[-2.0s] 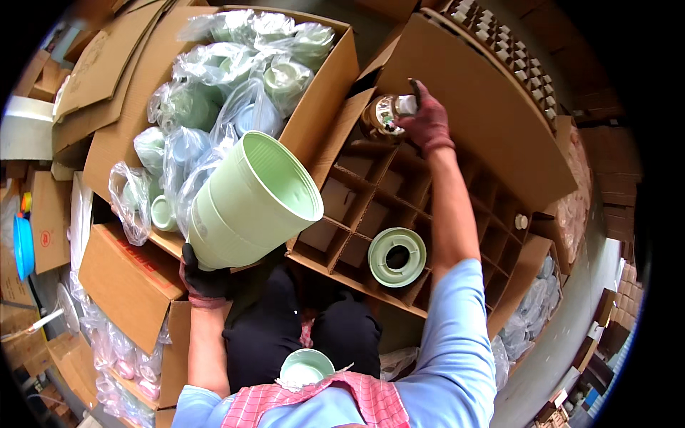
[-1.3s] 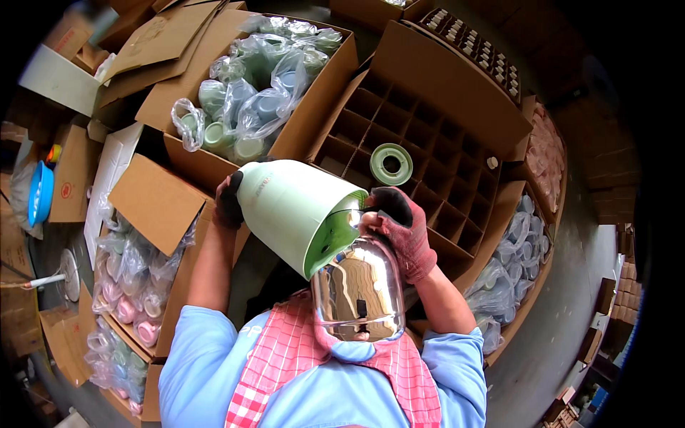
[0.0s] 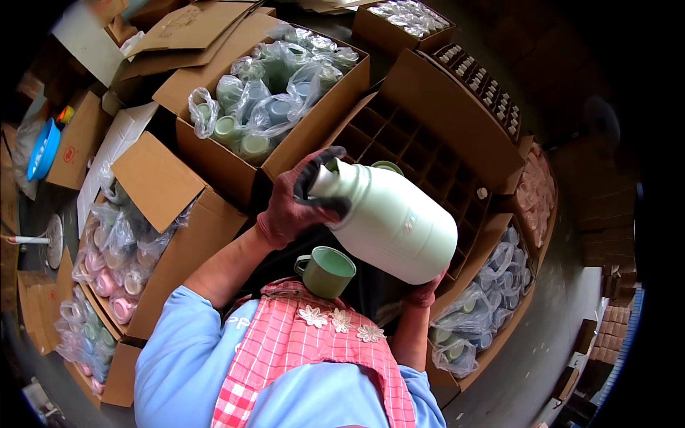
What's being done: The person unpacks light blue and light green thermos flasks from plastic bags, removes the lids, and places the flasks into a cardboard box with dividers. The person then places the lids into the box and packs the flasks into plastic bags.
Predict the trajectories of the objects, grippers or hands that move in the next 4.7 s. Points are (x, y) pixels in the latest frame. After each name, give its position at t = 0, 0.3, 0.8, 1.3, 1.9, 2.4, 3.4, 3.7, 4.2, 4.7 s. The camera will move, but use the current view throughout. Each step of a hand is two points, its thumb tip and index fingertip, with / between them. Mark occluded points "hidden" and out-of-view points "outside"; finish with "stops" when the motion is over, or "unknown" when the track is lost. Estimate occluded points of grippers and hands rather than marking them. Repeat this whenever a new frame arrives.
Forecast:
light green thermos shell: (390, 221) (400, 235) (353, 198) (309, 191) (351, 182) (359, 188) (382, 183) (394, 176) (391, 187) (398, 202)
silver glass liner: (323, 182) (337, 215) (275, 167) (332, 196) hidden hidden hidden hidden hidden hidden
light green base ring: (387, 169) (387, 169) (387, 169) (382, 184) (406, 186) (413, 195) (437, 193) (452, 197) (444, 203) (439, 197)
left hand: (344, 216)/(337, 155) (361, 264)/(371, 182) (293, 191)/(301, 147) (247, 173)/(264, 171) (275, 165)/(284, 175) (283, 165)/(294, 176) (310, 185)/(314, 145) (305, 189)/(314, 138) (327, 193)/(333, 143) (355, 238)/(374, 204)
right hand: (428, 259)/(435, 235) (436, 261)/(424, 241) (403, 213)/(395, 205) (370, 202)/(381, 189) (399, 227)/(410, 192) (408, 235)/(417, 203) (438, 210)/(429, 194) (452, 223)/(447, 202) (433, 221)/(432, 207) (437, 209)/(433, 198)

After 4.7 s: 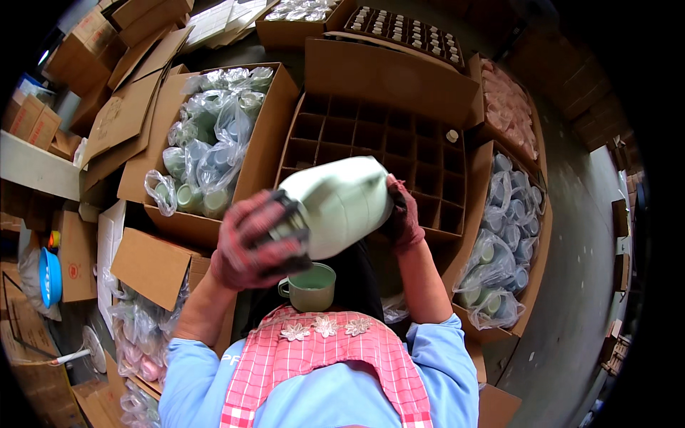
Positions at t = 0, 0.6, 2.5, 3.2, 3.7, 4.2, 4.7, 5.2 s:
light green thermos shell: (334, 205) (312, 189) (346, 222) (370, 226) (312, 261) (284, 267) (284, 267) (295, 277)
light green base ring: (379, 177) (369, 166) (416, 212) (433, 203) (317, 209) (264, 219) (268, 231) (286, 245)
light green cup lid: (310, 287) (310, 287) (310, 287) (310, 287) (309, 315) hidden hidden hidden
clear plastic bag: (395, 309) (395, 309) (395, 309) (395, 309) (395, 309) (382, 312) (396, 216) (372, 171)
left hand: (301, 263)/(294, 228) (228, 204)/(231, 190) (271, 201)/(276, 202) (303, 222)/(308, 217) (263, 213)/(280, 212) (218, 240)/(241, 235) (217, 240)/(236, 235) (245, 244)/(251, 235)
right hand: (386, 188)/(380, 177) (387, 192)/(363, 173) (411, 228)/(406, 206) (428, 219)/(423, 202) (387, 197)/(381, 187) (400, 307)/(401, 317) (424, 198)/(422, 200) (374, 194)/(380, 181)

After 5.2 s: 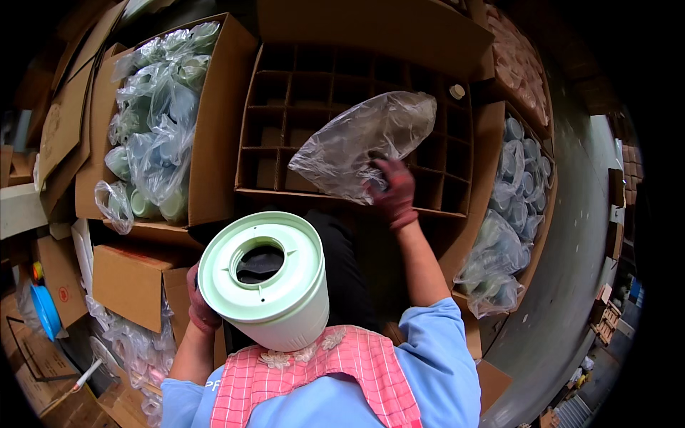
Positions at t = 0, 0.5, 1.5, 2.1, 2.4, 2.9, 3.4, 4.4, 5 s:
light green thermos shell: (276, 300) (295, 304) (291, 262) (387, 263) (429, 239) (479, 210) (498, 228) hidden hidden
light green base ring: (260, 263) (289, 264) (281, 207) hidden hidden hidden hidden hidden hidden
clear plastic bag: (362, 144) (325, 158) (273, 214) (422, 253) (427, 227) (455, 202) (499, 236) hidden hidden
light blue thermos shell: hidden hidden hidden (505, 253) (505, 253) (501, 247) (568, 318) (492, 256) (365, 268)
clear plastic bag: hidden hidden hidden (502, 252) (502, 252) (507, 253) (575, 326) (512, 280) (374, 297)
left hand: (212, 273)/(216, 256) (284, 191)/(275, 137) (244, 268)/(243, 245) (361, 256)/(380, 254) (394, 232)/(401, 229) (424, 212)/(423, 209) (481, 243)/(481, 242) (463, 230)/(471, 232) (334, 225)/(364, 213)
right hand: (366, 177)/(373, 161) (339, 167)/(333, 168) (338, 356)/(330, 344) (349, 369)/(346, 362) (522, 309)/(529, 299) (513, 254)/(511, 254) (569, 346)/(569, 357) (464, 411)/(457, 400) (475, 265)/(480, 244)

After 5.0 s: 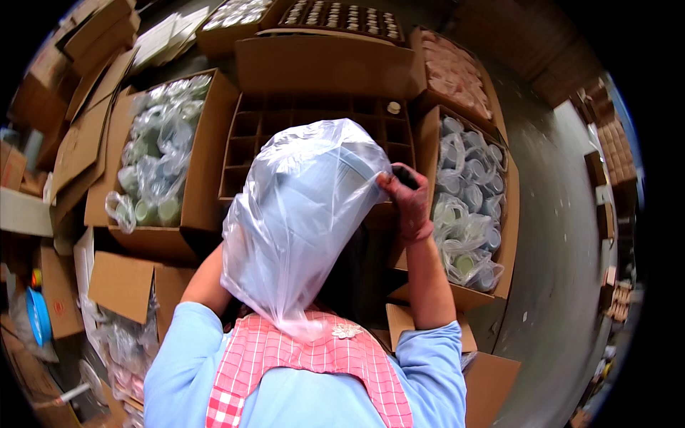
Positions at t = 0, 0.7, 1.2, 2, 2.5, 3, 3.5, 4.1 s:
light blue thermos shell: (305, 219) (285, 231) (287, 237) (342, 222) (294, 208) (279, 182) (270, 160) (262, 179)
clear plastic bag: (302, 219) (346, 82) (329, 113) stops
light blue cup lid: hidden (288, 282) (267, 289) (282, 270) stops
light blue base ring: (337, 160) (281, 189) (300, 186) (394, 204) (359, 204) (328, 160) (338, 149) (297, 159)
left hand: (275, 185)/(300, 182) (237, 196)/(249, 183) (225, 219)/(243, 194) (277, 301)/(234, 230) (212, 226)/(216, 190) (243, 205)/(238, 183) (185, 187)/(187, 156) (219, 182)/(228, 170)
right hand: (378, 181)/(381, 170) (431, 151)/(438, 143) (324, 192)/(328, 187) (416, 201)/(401, 192) (389, 181)/(362, 176) (310, 210)/(315, 164) (382, 181)/(356, 162) (310, 235)/(294, 214)

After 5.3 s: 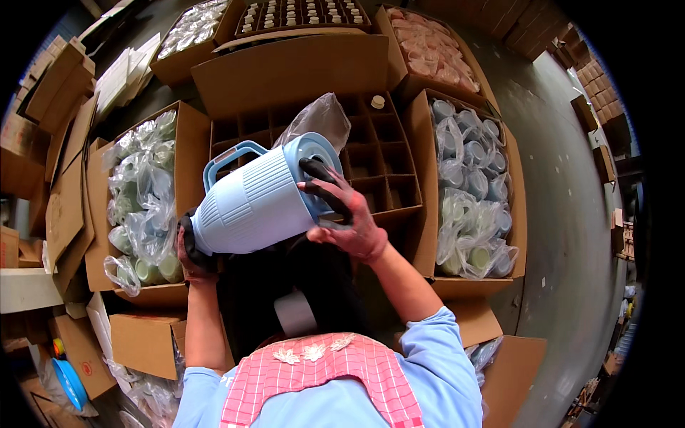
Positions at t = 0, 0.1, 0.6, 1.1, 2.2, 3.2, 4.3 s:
light blue thermos shell: (260, 201) (263, 193) (285, 174) (252, 174) (256, 222) (253, 298) (325, 278)
light blue base ring: (315, 171) (320, 167) (340, 170) (334, 167) stops
silver glass liner: (378, 103) (378, 103) (378, 103) (380, 105) (341, 256) (306, 291) (300, 281)
left hand: (191, 230)/(193, 214) (196, 223)/(201, 208) (243, 175)/(235, 165) (198, 180)/(203, 172) (179, 212)/(202, 196) (188, 301)/(199, 274) (296, 361)/(195, 297)
right hand: (308, 233)/(305, 200) (307, 212)/(313, 188) (336, 203)/(339, 180) (379, 114)/(389, 106) (347, 200)/(313, 174) (306, 315)/(314, 257) (384, 259)/(349, 251)

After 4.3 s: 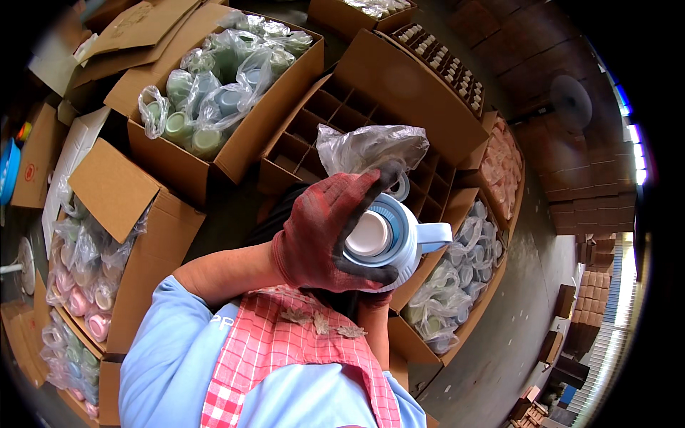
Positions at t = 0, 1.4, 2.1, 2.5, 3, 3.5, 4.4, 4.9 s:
light blue thermos shell: (387, 244) (297, 183) (295, 184) (316, 194) (320, 202) (326, 205) (358, 189) (379, 199)
light blue base ring: (397, 186) (388, 187) (391, 183) (376, 198) (378, 208) (386, 212) (426, 205) (441, 200)
silver glass liner: (367, 233) (327, 180) (331, 185) hidden hidden hidden hidden hidden
left hand: (382, 280)/(386, 175) (233, 173)/(258, 166) (232, 170)/(259, 169) (242, 180)/(260, 184) (248, 179)/(263, 186) (264, 179)/(278, 184) (279, 191)/(288, 139) (310, 238)/(313, 148)
right hand: (400, 267)/(381, 244) (371, 201)/(385, 190) (409, 205)/(401, 191) (378, 246)/(392, 210) (373, 256)/(392, 220) (383, 261)/(400, 224) (412, 238)/(418, 213) (419, 241)/(436, 217)

